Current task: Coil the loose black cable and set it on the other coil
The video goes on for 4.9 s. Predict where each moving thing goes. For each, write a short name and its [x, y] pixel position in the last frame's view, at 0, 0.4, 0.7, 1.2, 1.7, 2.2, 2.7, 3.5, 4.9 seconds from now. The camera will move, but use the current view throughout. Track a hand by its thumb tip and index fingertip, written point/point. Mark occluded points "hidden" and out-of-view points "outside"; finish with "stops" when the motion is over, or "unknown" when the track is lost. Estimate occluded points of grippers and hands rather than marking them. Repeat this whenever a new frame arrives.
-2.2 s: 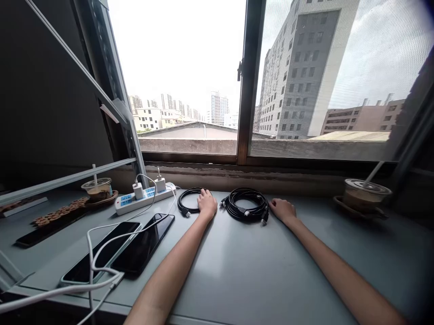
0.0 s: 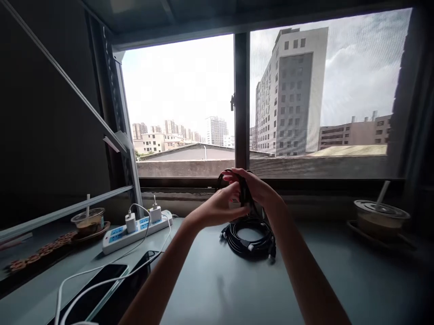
small black HDMI cable: [239, 193] [256, 184] [244, 181] [231, 188] [236, 170] [242, 179] [234, 178] [239, 171] [266, 190]
left hand: [252, 208]/[253, 194] [236, 177]/[251, 194] [251, 155]/[260, 162] [211, 150]/[217, 158] [187, 156]/[196, 173] [174, 143]/[177, 174] [192, 147]/[190, 179] [195, 148]/[207, 184] [245, 159]/[249, 197]
right hand: [233, 169]/[224, 173] [251, 192]/[238, 181] [258, 196]/[245, 188] [280, 159]/[276, 159] [304, 148]/[299, 140] [323, 143]/[332, 166] [267, 170]/[260, 162] [275, 154]/[272, 149] [255, 169]/[253, 186]

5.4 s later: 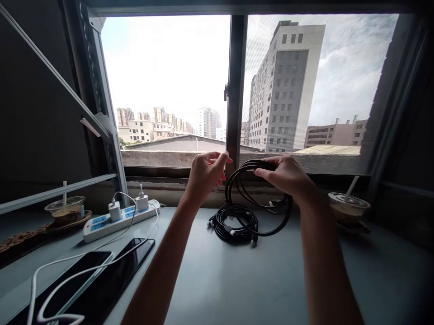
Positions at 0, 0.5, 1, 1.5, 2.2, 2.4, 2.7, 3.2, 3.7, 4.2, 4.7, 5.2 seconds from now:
small black HDMI cable: [259, 193] [260, 187] [260, 179] [241, 158] [252, 153] [251, 161] [239, 170] [241, 161] [248, 166] [241, 177] [241, 180] [240, 175]
left hand: [231, 153]/[234, 165] [228, 148]/[232, 177] [248, 173]/[243, 154] [226, 152]/[213, 172] [235, 156]/[221, 172] [233, 155]/[222, 170] [223, 157]/[206, 173] [220, 153]/[199, 170] [222, 156]/[205, 170] [224, 161]/[204, 173] [230, 163]/[210, 174] [230, 145]/[212, 170]
right hand: [254, 170]/[251, 171] [259, 165]/[260, 164] [256, 160]/[255, 157] [253, 154]/[247, 156] [272, 147]/[273, 163] [269, 150]/[277, 167] [252, 156]/[257, 167] [248, 154]/[251, 165] [252, 151]/[254, 171] [252, 145]/[245, 143] [253, 144]/[250, 163] [241, 170]/[249, 142]

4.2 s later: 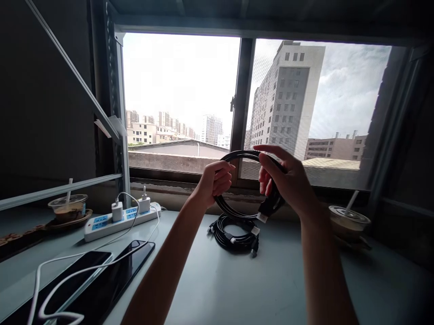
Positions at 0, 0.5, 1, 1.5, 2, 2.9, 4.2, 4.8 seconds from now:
small black HDMI cable: [248, 184] [247, 188] [248, 183] [235, 180] [246, 184] [238, 217] [239, 227] [238, 225]
left hand: [232, 168]/[213, 179] [238, 170]/[218, 180] [238, 154]/[221, 176] [225, 159]/[214, 173] [241, 163]/[223, 178] unknown
right hand: [260, 156]/[252, 153] [261, 155]/[256, 172] [246, 178]/[255, 152] [250, 181]/[246, 157] [252, 162]/[249, 153] [241, 212]/[241, 211] [244, 213]/[242, 211] [255, 222]/[259, 226]

